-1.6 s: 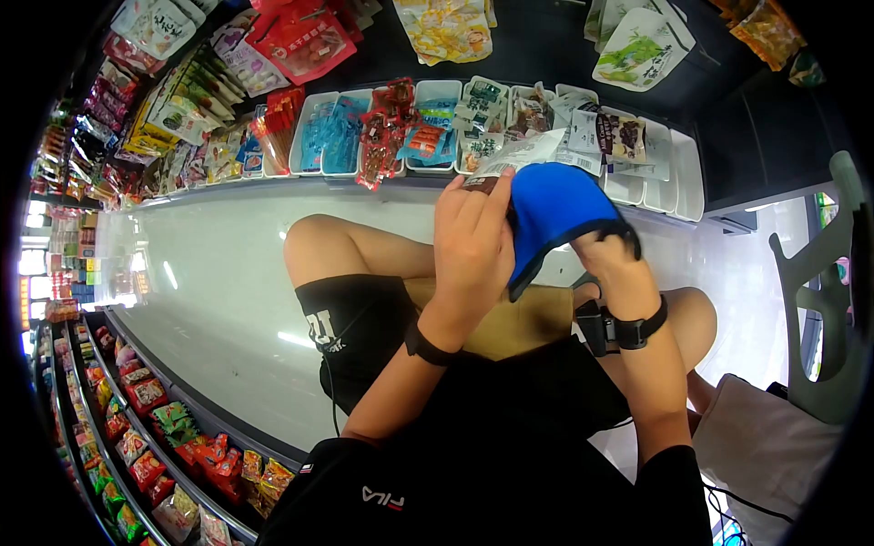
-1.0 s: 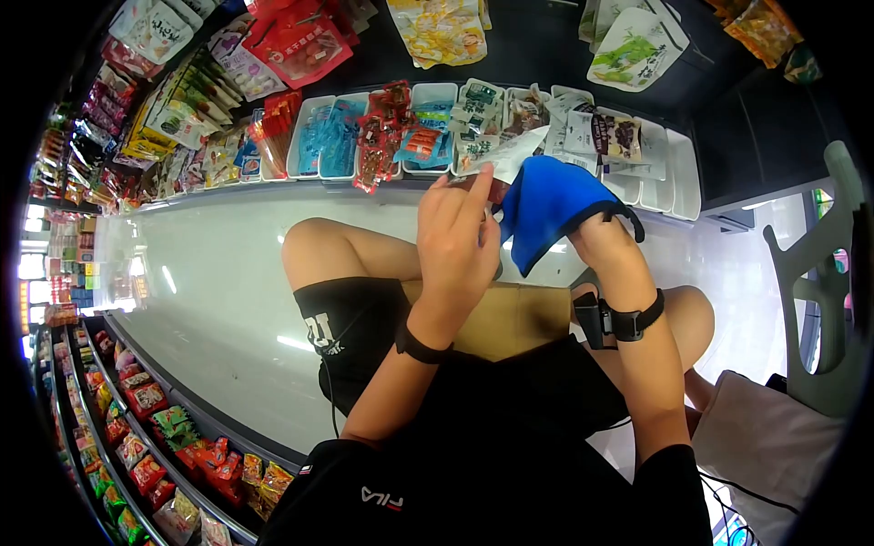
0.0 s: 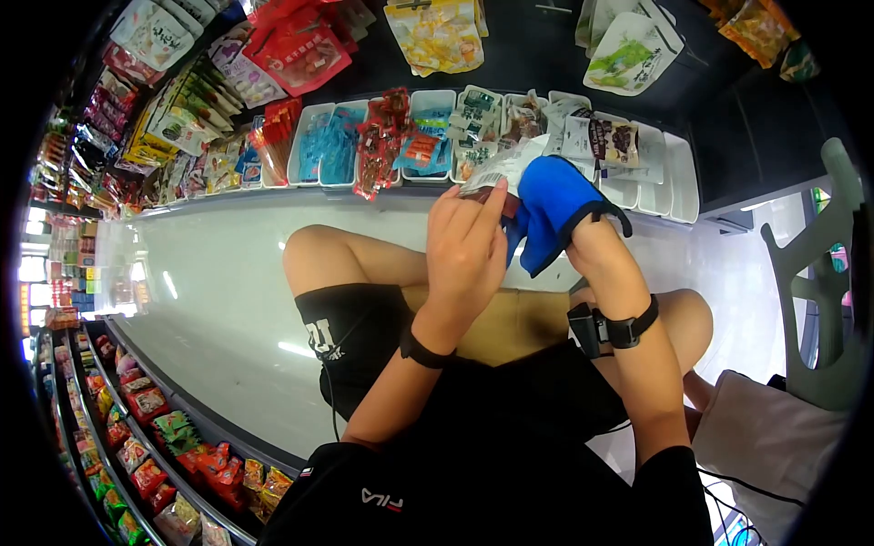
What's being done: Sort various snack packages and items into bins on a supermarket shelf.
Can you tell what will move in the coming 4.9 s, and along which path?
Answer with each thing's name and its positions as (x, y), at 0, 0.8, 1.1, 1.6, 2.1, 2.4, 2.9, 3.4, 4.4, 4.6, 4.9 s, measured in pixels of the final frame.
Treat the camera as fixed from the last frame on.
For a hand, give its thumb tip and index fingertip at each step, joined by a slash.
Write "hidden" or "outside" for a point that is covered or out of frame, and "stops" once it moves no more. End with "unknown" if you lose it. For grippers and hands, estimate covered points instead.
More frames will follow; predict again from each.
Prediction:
blue cleaning glove: (553, 205) (546, 200) (517, 209) (566, 190) (594, 191) (594, 192) (620, 167) (558, 172) (517, 133) (491, 148) (468, 174)
Milk Cocoa Beans pouch: (503, 175) (493, 175) (493, 140) (530, 206) (513, 203) (510, 200) (516, 109) (533, 117) stops
left hand: (494, 224)/(508, 180) (470, 213)/(472, 173) (466, 200)/(457, 172) (528, 243)/(525, 210) (465, 217)/(467, 194) (471, 209)/(474, 198) (493, 119)/(496, 111) (516, 116)/(521, 114) (300, 147)/(324, 162) (264, 245)/(275, 241) (398, 300)/(414, 268)
right hand: (544, 171)/(529, 178) (525, 185)/(514, 191) (497, 210)/(505, 174) (537, 178)/(536, 155) (574, 183)/(567, 166) (588, 178)/(581, 162) (634, 147)/(628, 138) (576, 137)/(549, 140) (517, 109)/(510, 138) (480, 122)/(479, 152) (464, 165)/(452, 164)

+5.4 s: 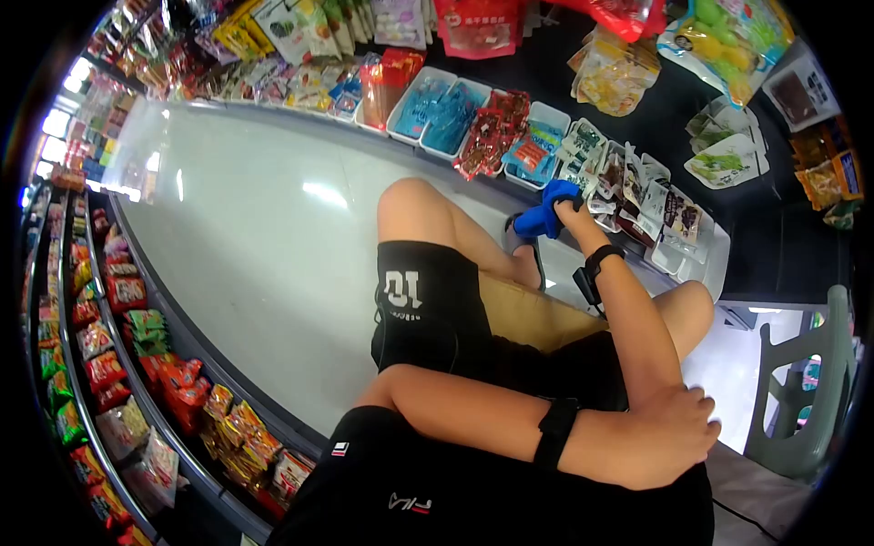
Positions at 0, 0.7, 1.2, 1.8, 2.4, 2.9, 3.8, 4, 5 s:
blue cleaning glove: (546, 212) (563, 209) (557, 203) (563, 198) (573, 204) (556, 219) (523, 123) stops
Milk Cocoa Beans pouch: (631, 179) (631, 179) (631, 179) (631, 179) (631, 179) (631, 178) (648, 168) (608, 153) (671, 157)
left hand: (687, 453)/(688, 433) (688, 456)/(689, 448) (677, 482)/(682, 474) (691, 462)/(697, 450) (440, 281)/(437, 245) (533, 188)/(542, 179) (595, 153)/(588, 140) (634, 151)/(630, 150) (658, 169)/(657, 152)
right hand: (557, 193)/(552, 192) (560, 188)/(560, 187) (564, 184)/(564, 188) (584, 185)/(571, 198) (584, 174)/(555, 200) (616, 203)/(614, 198) (663, 179)/(661, 169) (624, 198)/(641, 168) (683, 172)/(679, 165)

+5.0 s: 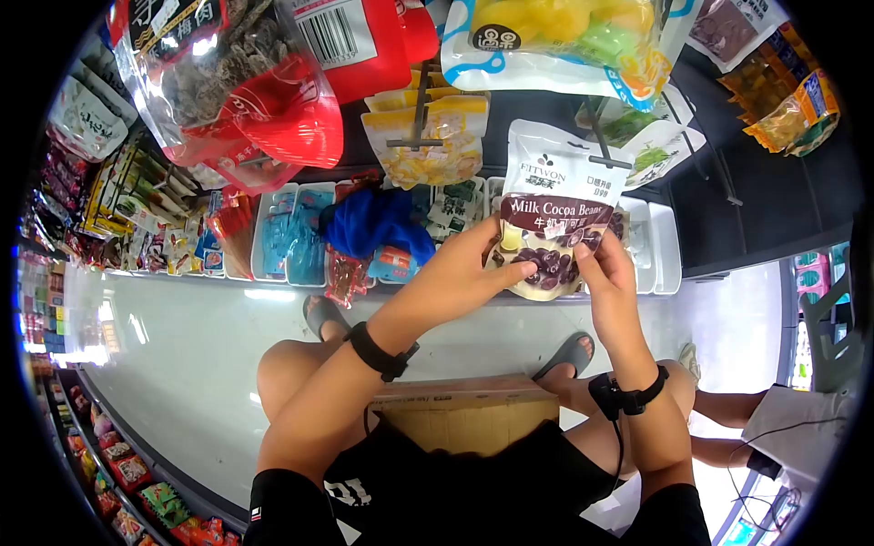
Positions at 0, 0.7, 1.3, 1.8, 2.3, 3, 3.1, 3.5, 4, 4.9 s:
Milk Cocoa Beans pouch: (557, 212) (566, 216) (566, 215) (563, 203) (528, 102) stops
Milk Cocoa Beans pouch: (595, 232) (595, 232) (595, 232) (595, 232) (595, 232) (585, 230) (576, 221) (531, 269) (549, 242) (564, 218)
left hand: (533, 266)/(530, 228) (535, 282)/(522, 249) (540, 280)/(526, 247) (537, 262)/(520, 222) (478, 255)/(478, 220) (481, 270)/(488, 250) (488, 275)/(494, 257) (509, 246)/(507, 235) (524, 240)/(527, 220) (542, 189)/(543, 181)
right hand: (577, 243)/(570, 229) (595, 247)/(584, 234) (602, 242)/(588, 234) (593, 218)/(579, 216) (554, 151)/(558, 145) (607, 238)/(606, 231) (605, 239)/(603, 238) (548, 312)/(551, 286) (598, 236)/(595, 222) (623, 190)/(602, 192)

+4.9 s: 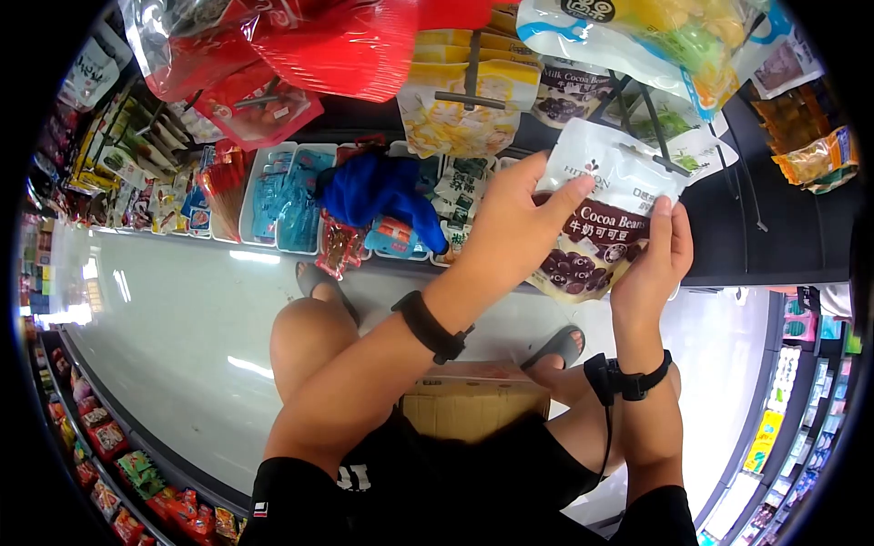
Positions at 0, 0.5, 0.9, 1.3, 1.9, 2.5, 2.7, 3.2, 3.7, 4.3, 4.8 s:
Milk Cocoa Beans pouch: (604, 214) (597, 197) (597, 202) (609, 205) (592, 177) (572, 108) (563, 79) (581, 94) stops
Milk Cocoa Beans pouch: (583, 205) (583, 205) (583, 205) (583, 205) (583, 205) (583, 205) (583, 205) (578, 202) (566, 229) (576, 237) (613, 203)
left hand: (587, 179)/(584, 170) (586, 169)/(570, 172) (571, 169)/(556, 173) (581, 175)/(558, 182) (569, 162)/(552, 150) (531, 187)/(532, 150) (524, 195)/(529, 164) (519, 189)/(521, 190) (526, 234)/(519, 222) (560, 232)/(562, 208) (582, 198)/(582, 164)
right hand: (665, 195)/(643, 193) (665, 170)/(644, 167) (648, 171)/(630, 174) (671, 188)/(651, 185) (651, 171)/(639, 166) (572, 121)/(579, 71) (578, 125)/(576, 84) (582, 240)/(589, 208) (607, 231)/(607, 217) (630, 225)/(646, 197) (657, 199)/(644, 179)

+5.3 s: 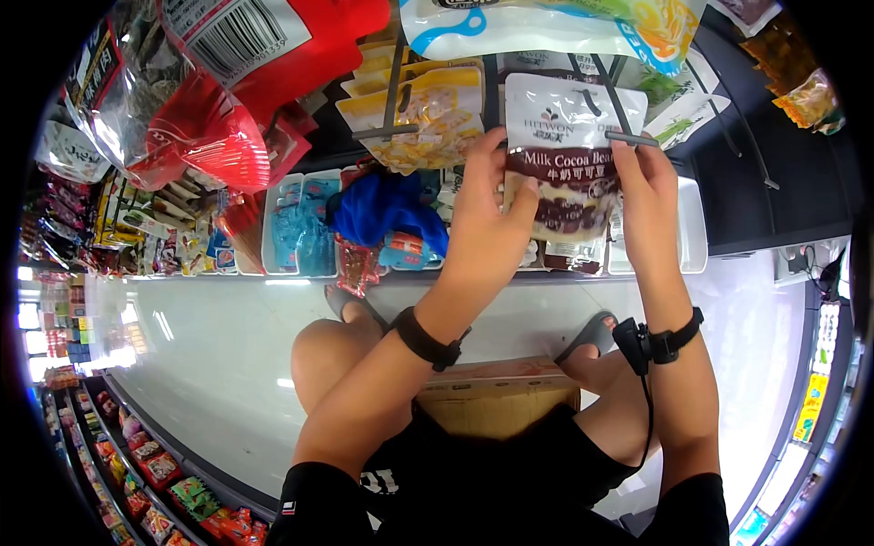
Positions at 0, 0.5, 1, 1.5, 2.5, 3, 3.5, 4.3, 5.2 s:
Milk Cocoa Beans pouch: (569, 160) (535, 89) (535, 89) (535, 89) (535, 89) (535, 89) (535, 89) hidden hidden
Milk Cocoa Beans pouch: (519, 249) (519, 249) (569, 225) (525, 210) (569, 180) (569, 179) (573, 166) (545, 100) (545, 100)
Milk Cocoa Beans pouch: (553, 243) (553, 243) (553, 243) (553, 243) hidden hidden hidden (623, 212) (575, 244)
left hand: (539, 178)/(514, 130) (517, 201)/(513, 161) (510, 201)/(520, 197) (537, 208)/(540, 207) (550, 149)/(552, 148) (539, 154)/(531, 141) (532, 160)/(516, 130) (510, 187)/(518, 165) (537, 271)/(536, 237)
right hand: (618, 136)/(606, 136) (582, 116)/(588, 115) (585, 237)/(612, 209) (517, 284)/(514, 238) (619, 141)/(605, 146) (625, 152)/(611, 158) (627, 142)/(609, 142) (598, 240)/(620, 202) (648, 220)/(627, 217)

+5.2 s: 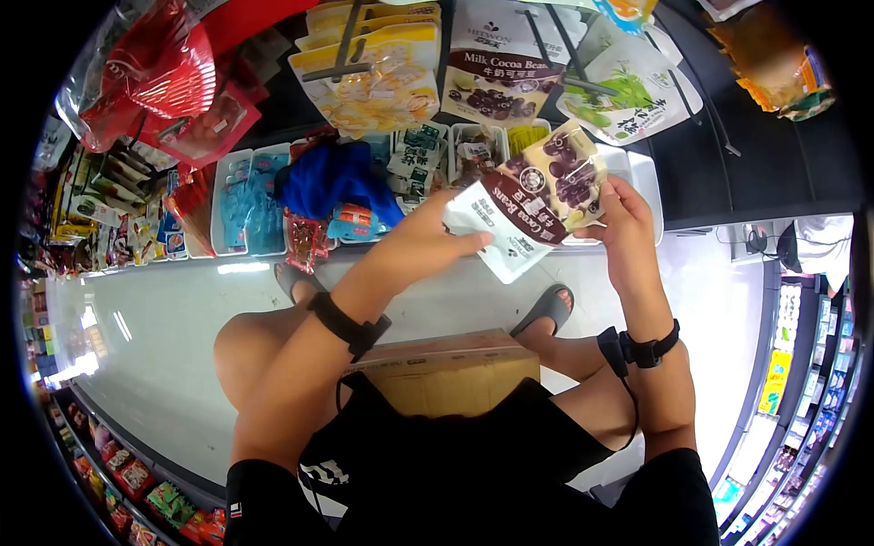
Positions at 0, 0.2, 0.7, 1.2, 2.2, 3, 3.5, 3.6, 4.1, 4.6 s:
Milk Cocoa Beans pouch: (530, 199) (503, 198) (508, 199) (530, 152) (525, 126) (521, 126) (523, 134) (527, 132) (522, 95) (495, 65)
left hand: (490, 231)/(488, 199) (462, 182)/(464, 170) (486, 172)/(473, 151) (487, 110)/(483, 125) (479, 114)/(472, 107) (473, 118)/(465, 115) (478, 115)/(469, 63) (482, 120)/(485, 49) (487, 101)/(482, 38) (455, 156)/(460, 131)
right hand: (604, 182)/(583, 179) (572, 227)/(558, 201) (536, 180)/(537, 177) (582, 118)/(576, 109) (577, 95)/(572, 97) (573, 91)/(574, 87) (578, 102)/(571, 106) (578, 99)/(572, 102) (568, 61)/(562, 70) (535, 150)/(533, 141)

